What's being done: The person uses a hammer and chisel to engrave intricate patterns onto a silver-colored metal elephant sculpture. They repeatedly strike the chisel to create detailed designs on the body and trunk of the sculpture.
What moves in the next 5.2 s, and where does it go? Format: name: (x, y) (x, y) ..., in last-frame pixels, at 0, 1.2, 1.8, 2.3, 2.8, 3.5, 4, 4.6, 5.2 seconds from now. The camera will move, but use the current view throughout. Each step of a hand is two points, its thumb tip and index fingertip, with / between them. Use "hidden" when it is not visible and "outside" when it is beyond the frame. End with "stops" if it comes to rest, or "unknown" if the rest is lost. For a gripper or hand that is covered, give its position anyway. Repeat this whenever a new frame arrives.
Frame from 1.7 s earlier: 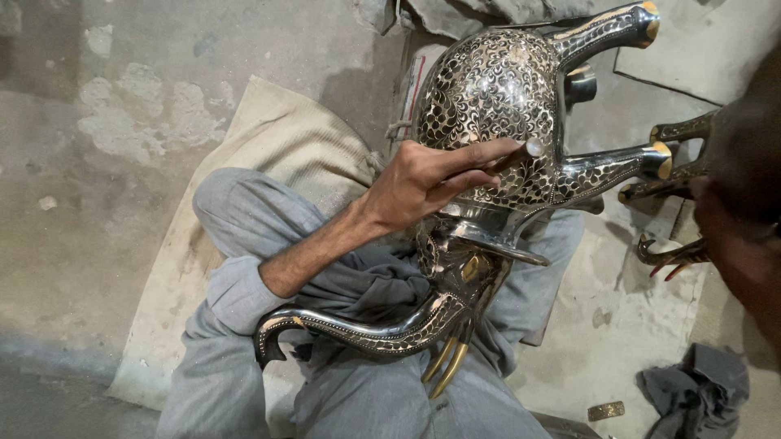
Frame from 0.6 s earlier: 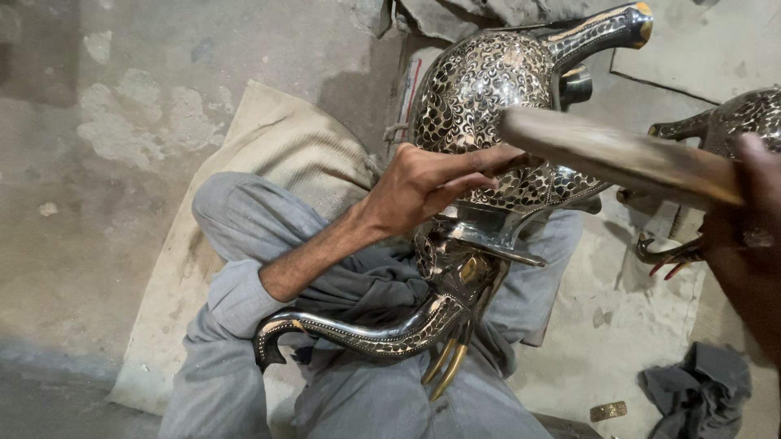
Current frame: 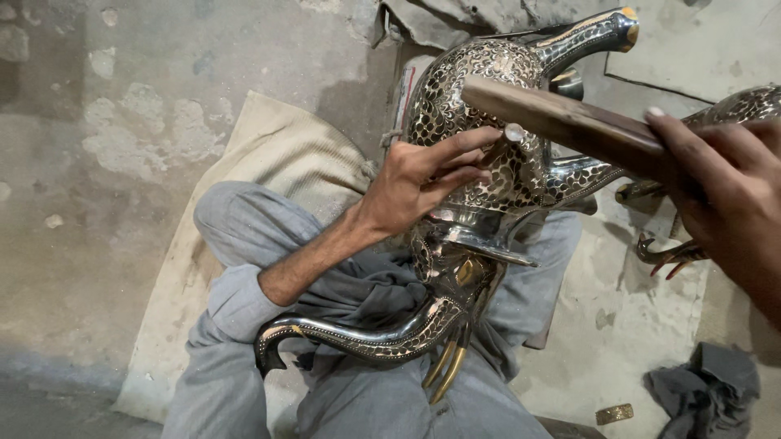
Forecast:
wooden striking stick (mallet): (574, 124) (695, 81) (624, 76) (570, 158) (654, 118) (655, 151) (668, 170) (714, 178) (600, 176)
metal chisel: (500, 145) (474, 149) (482, 146) (510, 159) (509, 156) (509, 161) (510, 165) (510, 169) (514, 173)
left hand: (480, 175)/(495, 133) (462, 180)/(471, 135) (468, 163)/(485, 127) (476, 177)/(506, 148) (478, 178)/(510, 142) (475, 179)/(507, 149) (476, 182)/(511, 152) (474, 187)/(515, 159) (477, 188)/(519, 162)
right hand: (688, 181)/(662, 118) (624, 144)/(627, 96) (650, 180)/(686, 104) (647, 226)/(646, 162) (669, 211)/(700, 135) (646, 211)/(681, 156) (642, 209)/(678, 168) (646, 207)/(675, 183) (650, 220)/(672, 197)

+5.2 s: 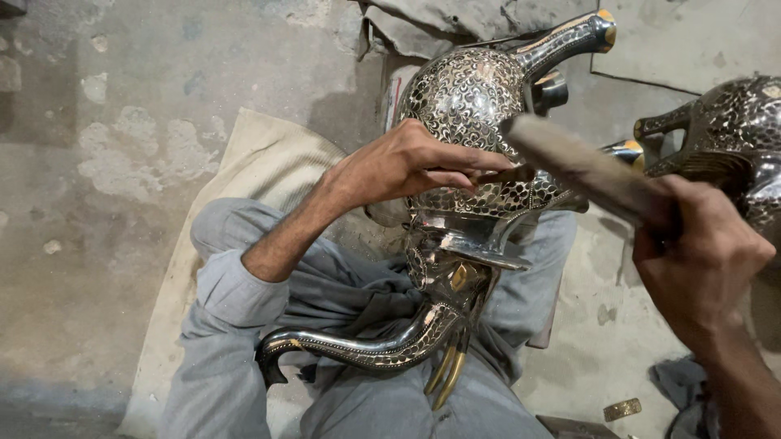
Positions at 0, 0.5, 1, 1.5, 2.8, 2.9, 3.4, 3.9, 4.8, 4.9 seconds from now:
wooden striking stick (mallet): (592, 173) (606, 175) (609, 179) (603, 169) (733, 190) (649, 175) (642, 139) (569, 160) (597, 134) (711, 116)
metal chisel: (505, 176) (510, 175) (513, 174) (511, 171) (513, 157) (513, 157) (506, 139) (514, 153) stops
left hand: (470, 191)/(509, 165) (472, 193)/(515, 165) (475, 191)/(518, 161) (476, 191)/(517, 163) (478, 180)/(511, 147) (478, 181)/(513, 149) (481, 165)/(512, 130) (482, 171)/(514, 140) stops
right hand: (644, 214)/(664, 191) (642, 220)/(669, 201) (650, 222)/(669, 199) (631, 218)/(661, 194) (634, 191)/(657, 171) (639, 193)/(662, 176) (642, 211)/(676, 171) (625, 236)/(634, 176) (668, 211)/(683, 148) (662, 206)/(696, 150)

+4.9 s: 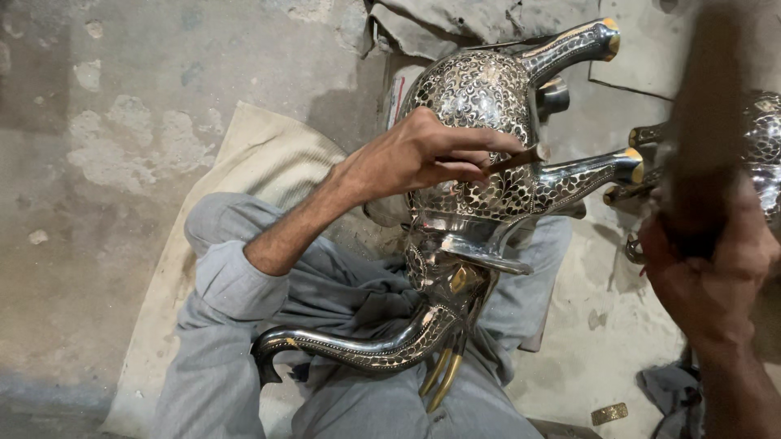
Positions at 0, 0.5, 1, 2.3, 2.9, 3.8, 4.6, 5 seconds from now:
wooden striking stick (mallet): (708, 128) (726, 155) (728, 187) (729, 238) (614, 197) (729, 242) (673, 181) (604, 182)
metal chisel: (516, 160) (518, 164) (521, 167) (527, 176) (528, 178) (527, 175) (520, 159) (522, 171)
left hand: (485, 177)/(520, 147) (483, 182)/(522, 150) (483, 183)/(525, 153) (485, 187)/(532, 165) (490, 189)/(539, 164) (488, 187)/(536, 163) (483, 178)/(520, 149) (485, 184)/(527, 161)
right hand: (656, 215)/(691, 161) (654, 220)/(685, 167) (652, 224)/(692, 175) (644, 235)/(665, 224) (643, 247)/(668, 228) (649, 252)/(684, 232) (643, 226)/(675, 184) (641, 233)/(657, 211)

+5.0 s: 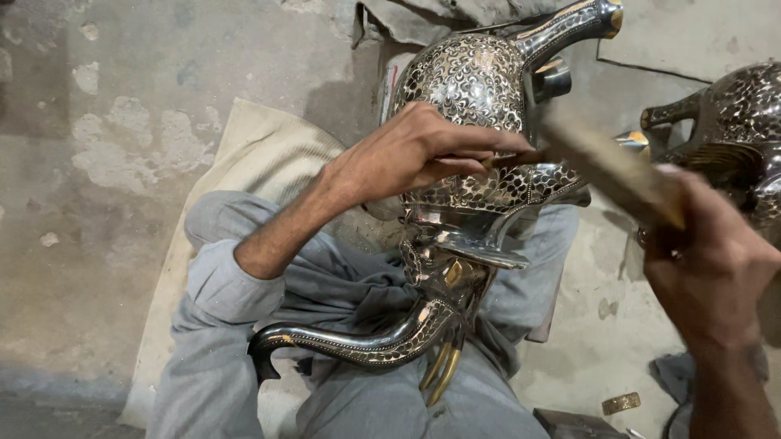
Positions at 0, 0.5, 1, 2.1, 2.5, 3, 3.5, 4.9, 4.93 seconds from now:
wooden striking stick (mallet): (613, 167) (707, 226) (642, 151) (700, 98) (626, 117) (632, 129) (640, 133) (729, 189) (661, 182)
metal chisel: (524, 159) (535, 169) (510, 126) (509, 124) (510, 129) (511, 133) (511, 138) (519, 145) (520, 145)
left hand: (486, 174)/(528, 148) (491, 178)/(540, 154) (480, 148)/(516, 113) (477, 151)/(510, 108) (478, 157)/(510, 114) (478, 158)/(515, 116) (481, 159)/(516, 123) (481, 162)/(524, 132) (483, 162)/(526, 132)
right hand: (652, 218)/(669, 196) (649, 231)/(678, 210) (630, 233)/(673, 182) (680, 186)/(719, 111) (676, 199)/(718, 130) (677, 203)/(716, 144) (671, 206)/(716, 150) (672, 217)/(705, 182) (672, 221)/(697, 182)

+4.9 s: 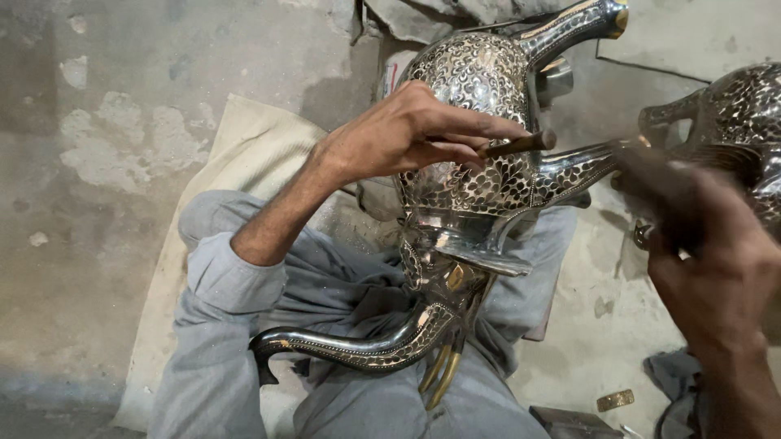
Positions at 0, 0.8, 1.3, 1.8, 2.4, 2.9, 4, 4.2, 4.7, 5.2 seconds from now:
wooden striking stick (mallet): (659, 183) (596, 142) (662, 169) (704, 220) (624, 154) (572, 162) (603, 131) (679, 170) (703, 172) (724, 181)
metal chisel: (520, 145) (516, 139) (516, 141) (522, 147) (513, 127) (514, 135) (515, 136) (518, 138) (521, 141) (521, 145)
left hand: (482, 162)/(526, 132) (480, 157)/(523, 125) (477, 161)/(519, 128) (480, 161)/(526, 130) (479, 154)/(520, 116) (476, 155)/(514, 118) (480, 155)/(517, 121) (481, 155)/(519, 121) (485, 161)/(526, 127) (483, 165)/(524, 133)
right hand: (669, 221)/(696, 184) (610, 214)/(639, 162) (655, 202)/(689, 170) (650, 200)/(674, 162) (628, 219)/(661, 170) (617, 231)/(631, 174) (663, 217)/(695, 154) (662, 206)/(713, 162) (660, 214)/(691, 179) (654, 209)/(686, 178)

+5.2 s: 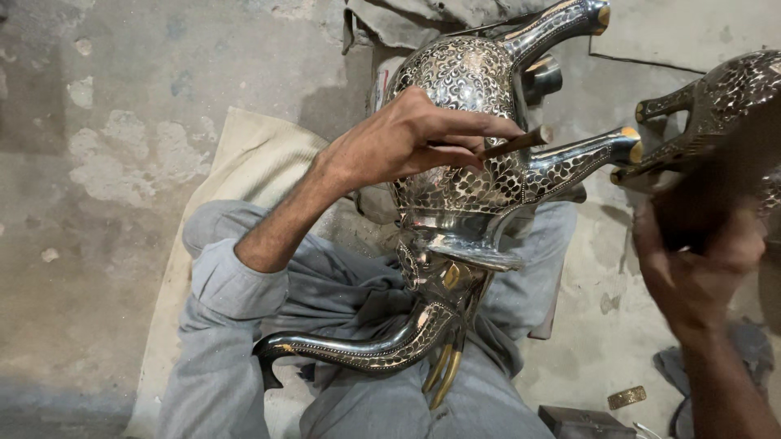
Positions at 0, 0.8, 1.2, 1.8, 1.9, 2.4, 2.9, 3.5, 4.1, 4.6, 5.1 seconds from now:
wooden striking stick (mallet): (722, 171) (721, 189) (656, 159) (727, 196) (612, 159) (585, 122) (733, 135) (710, 191) (703, 205) (626, 151) (616, 148)
metal chisel: (515, 144) (520, 150) (522, 152) (518, 151) (518, 151) (515, 140) (523, 130) (523, 136) (525, 145) (521, 125) (490, 122)
left hand: (479, 165)/(518, 132) (479, 169)/(526, 136) (482, 169)/(530, 138) (479, 170)/(525, 139) (478, 168)/(523, 138) (477, 160)/(515, 130) (483, 157)/(525, 110) (486, 162)/(528, 116) (485, 164)/(532, 127) (475, 152)/(515, 119) (463, 147)/(492, 105)
right hand: (654, 202)/(684, 170) (662, 206)/(701, 171) (660, 209)/(697, 178) (645, 217)/(663, 197) (645, 219)/(670, 191) (627, 202)/(650, 152) (630, 192)/(674, 157) (623, 189)/(660, 165) (634, 199)/(672, 179) (636, 225)/(660, 199) (613, 222)/(655, 174)

